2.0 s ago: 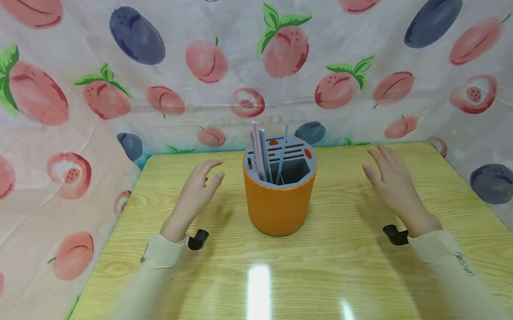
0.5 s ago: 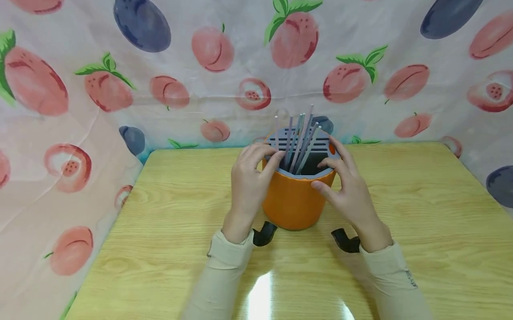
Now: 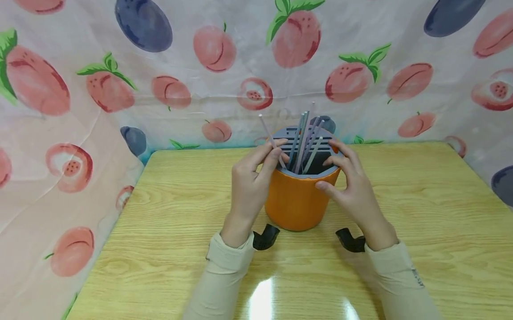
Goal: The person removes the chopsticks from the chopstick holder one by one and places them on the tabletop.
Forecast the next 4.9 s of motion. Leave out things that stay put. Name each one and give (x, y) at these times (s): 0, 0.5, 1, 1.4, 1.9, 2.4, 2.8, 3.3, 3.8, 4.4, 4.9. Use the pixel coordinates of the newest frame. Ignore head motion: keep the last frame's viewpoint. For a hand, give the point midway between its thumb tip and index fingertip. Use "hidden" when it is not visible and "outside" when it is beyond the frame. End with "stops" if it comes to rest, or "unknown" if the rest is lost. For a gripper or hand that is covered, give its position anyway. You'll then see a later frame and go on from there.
pink chopstick: (275, 148) (240, 138) (185, 135) (230, 152) (243, 172) (246, 193) (249, 199) stops
left hand: (285, 153) (252, 138) (192, 130) (236, 139) (248, 160) (250, 173) (253, 180) (254, 184) (254, 187) (259, 159) (289, 158)

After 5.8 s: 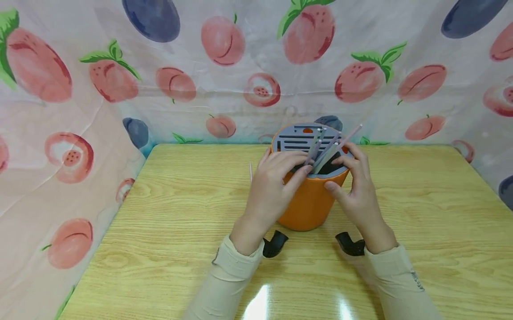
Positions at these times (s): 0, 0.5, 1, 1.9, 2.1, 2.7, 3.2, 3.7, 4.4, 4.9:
purple chopstick: (312, 155) (299, 149) (275, 146) (221, 143) (237, 155) (243, 185) (244, 196) (251, 201) (251, 204) (252, 177)
left hand: (312, 165) (303, 158) (278, 144) (212, 124) (234, 133) (241, 155) (243, 167) (254, 179) (257, 173) (272, 149)

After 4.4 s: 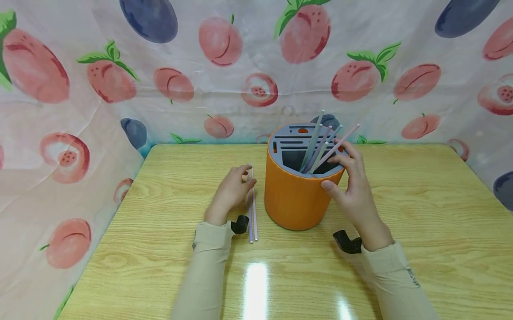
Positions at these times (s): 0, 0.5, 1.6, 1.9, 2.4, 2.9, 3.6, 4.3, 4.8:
pink chopstick: (334, 148) (334, 148) (334, 148) (315, 152) (297, 151) (282, 145) (213, 140) (234, 153) (237, 172)
left hand: (256, 172) (270, 148) (315, 158) (313, 165) (303, 159) (290, 149) (219, 134) (233, 132) (241, 154)

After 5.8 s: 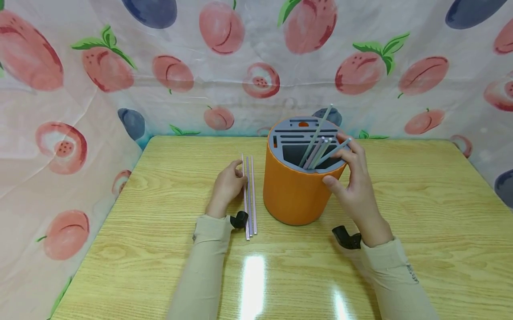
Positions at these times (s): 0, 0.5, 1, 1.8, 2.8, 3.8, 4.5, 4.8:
purple chopstick: hidden hidden hidden (313, 150) (313, 150) (254, 138) (205, 125) (228, 136)
left hand: (246, 169) (250, 174) (257, 150) (297, 149) (309, 159) (259, 138) (212, 121) (233, 124)

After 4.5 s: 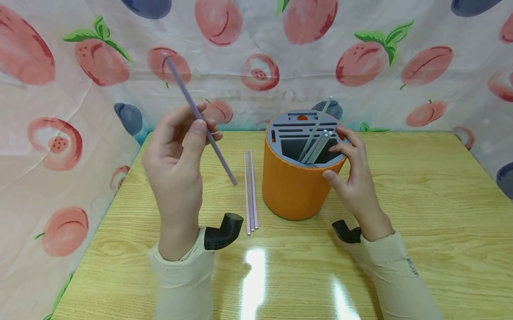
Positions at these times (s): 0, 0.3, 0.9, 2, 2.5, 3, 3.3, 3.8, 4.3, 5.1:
purple chopstick: (200, 120) (226, 130) (236, 164) (244, 191) (245, 191) (260, 197) stops
left hand: (208, 115) (230, 119) (239, 137) (248, 168) (251, 166) (259, 149) (266, 137) (288, 139) (304, 144) (315, 163)

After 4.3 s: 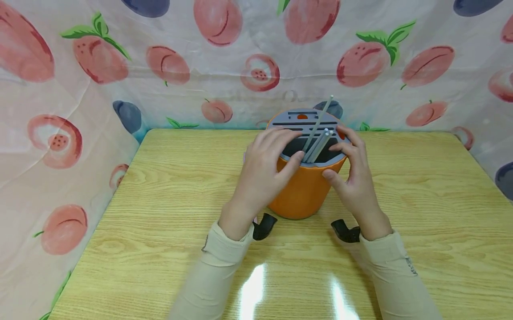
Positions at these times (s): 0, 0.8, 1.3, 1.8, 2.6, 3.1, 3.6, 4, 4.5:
orange chopstick holder: (300, 166) (304, 171) (306, 170) (307, 166) stops
light blue chopstick: (315, 147) (316, 152) (305, 144) (288, 137) (233, 132) (238, 136) (248, 140) (244, 150) (242, 159)
left hand: (304, 146) (315, 165) (309, 155) (298, 140) (245, 126) (243, 126) (252, 126) (249, 132) (246, 139)
right hand: (329, 159) (334, 164) (335, 162) stops

